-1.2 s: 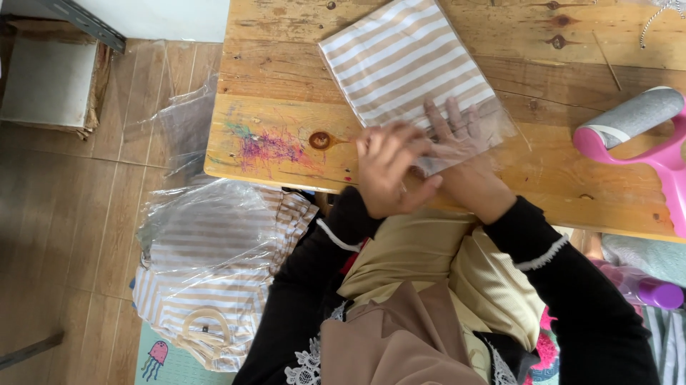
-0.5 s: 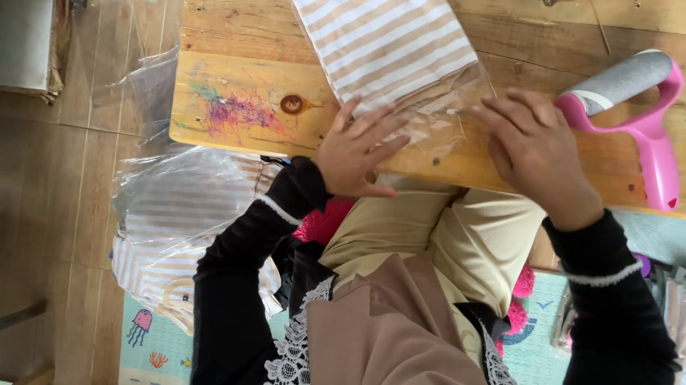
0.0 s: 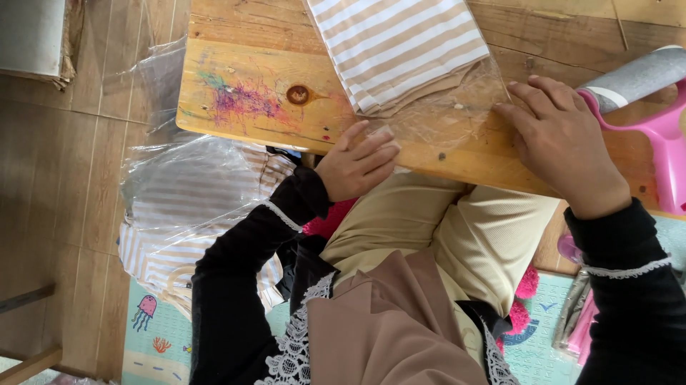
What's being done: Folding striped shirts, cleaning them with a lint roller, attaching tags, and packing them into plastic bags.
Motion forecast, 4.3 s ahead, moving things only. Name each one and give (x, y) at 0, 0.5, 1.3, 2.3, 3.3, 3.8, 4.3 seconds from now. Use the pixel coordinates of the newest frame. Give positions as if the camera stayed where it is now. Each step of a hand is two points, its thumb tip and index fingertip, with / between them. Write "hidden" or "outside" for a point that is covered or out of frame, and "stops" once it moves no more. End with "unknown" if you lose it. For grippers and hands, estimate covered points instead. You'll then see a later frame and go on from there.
beige striped shirt in clear plastic bag: (402, 48) (393, 57) (388, 52) (386, 46) (404, 46) (434, 49) (425, 71)
left hand: (386, 170)/(393, 160) (360, 159)/(363, 152) (330, 114)/(334, 111) (380, 109)/(395, 71) (371, 135)/(376, 84) (338, 69)/(339, 39) (355, 38)/outside
right hand: (516, 122)/(502, 101) (490, 138)/(466, 113) (465, 117)/(463, 110) (455, 91)/(466, 95) (410, 133)/(415, 76) (518, 54)/(536, 22) outside

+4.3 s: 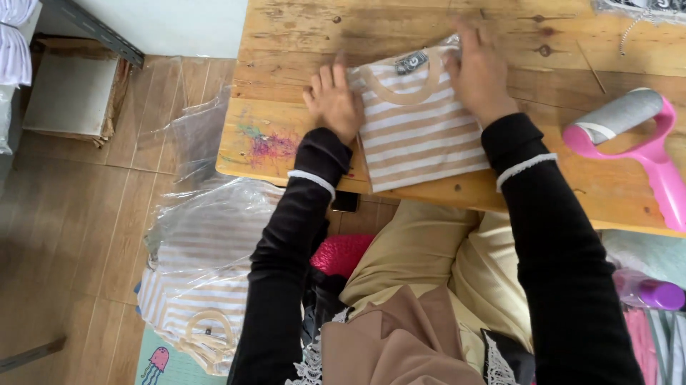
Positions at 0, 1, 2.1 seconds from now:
beige striped shirt in clear plastic bag: (418, 115) (411, 113) (612, 348)
left hand: (358, 92)/(340, 55) (369, 74)/(345, 55) (658, 312)/(672, 278)
right hand: (449, 56)/(453, 20) (403, 87)/(404, 57) (620, 372)/(630, 341)

